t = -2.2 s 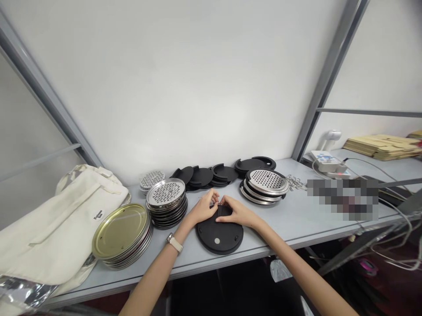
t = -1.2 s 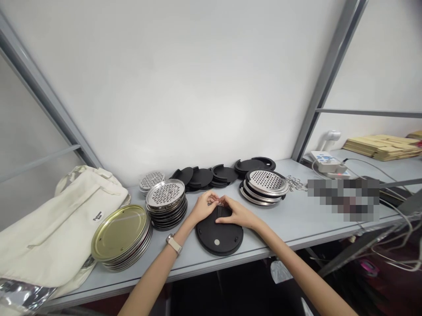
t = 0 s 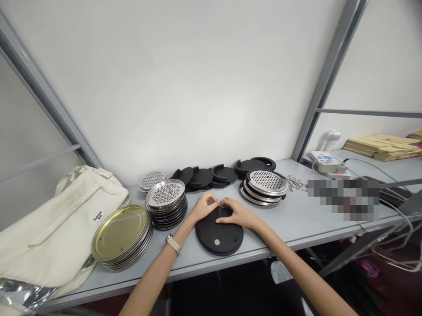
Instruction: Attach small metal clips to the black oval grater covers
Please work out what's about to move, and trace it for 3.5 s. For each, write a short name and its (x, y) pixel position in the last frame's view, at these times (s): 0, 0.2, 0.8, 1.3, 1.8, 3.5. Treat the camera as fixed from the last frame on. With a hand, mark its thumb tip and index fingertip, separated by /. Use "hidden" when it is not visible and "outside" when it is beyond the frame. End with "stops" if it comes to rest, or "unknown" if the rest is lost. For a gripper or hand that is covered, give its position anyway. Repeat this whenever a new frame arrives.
right hand: (217, 222)/(218, 209) (218, 222)/(216, 208) (217, 223)/(215, 206) (218, 222)/(215, 206) (218, 223)/(216, 207) (225, 203)/(218, 205)

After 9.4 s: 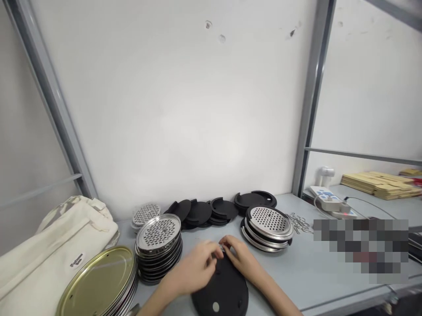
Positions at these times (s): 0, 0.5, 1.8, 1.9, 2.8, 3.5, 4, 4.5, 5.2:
right hand: (226, 246)/(222, 249) (224, 243)/(221, 246) (224, 241)/(224, 250) (224, 241)/(225, 250) (225, 246)/(223, 250) (224, 245)/(224, 251) (226, 247)/(220, 239) (227, 248)/(225, 251) (227, 246)/(222, 243)

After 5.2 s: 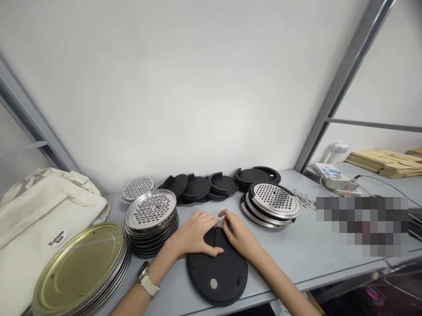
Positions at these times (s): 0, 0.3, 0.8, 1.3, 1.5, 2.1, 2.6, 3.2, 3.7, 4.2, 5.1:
right hand: (225, 222)/(219, 220) (225, 222)/(219, 222) (225, 223)/(220, 226) (223, 224)/(221, 229) (222, 222)/(220, 229) (222, 222)/(220, 228) (222, 222)/(220, 228) (222, 222)/(221, 228) (222, 220)/(224, 229) (222, 221)/(221, 228) (222, 222)/(220, 228)

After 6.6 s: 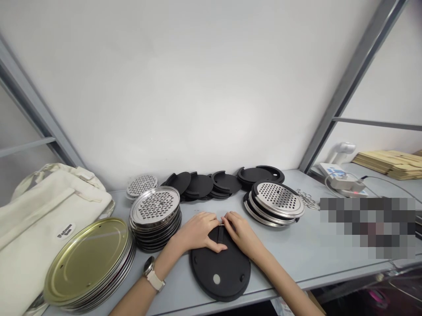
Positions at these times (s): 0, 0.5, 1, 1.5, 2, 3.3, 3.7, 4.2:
left hand: (225, 251)/(220, 229) (225, 250)/(220, 226) (226, 236)/(223, 223) (218, 223)/(218, 225) (217, 223)/(218, 226) (216, 221)/(219, 224) (218, 223)/(219, 224) (229, 250)/(221, 227)

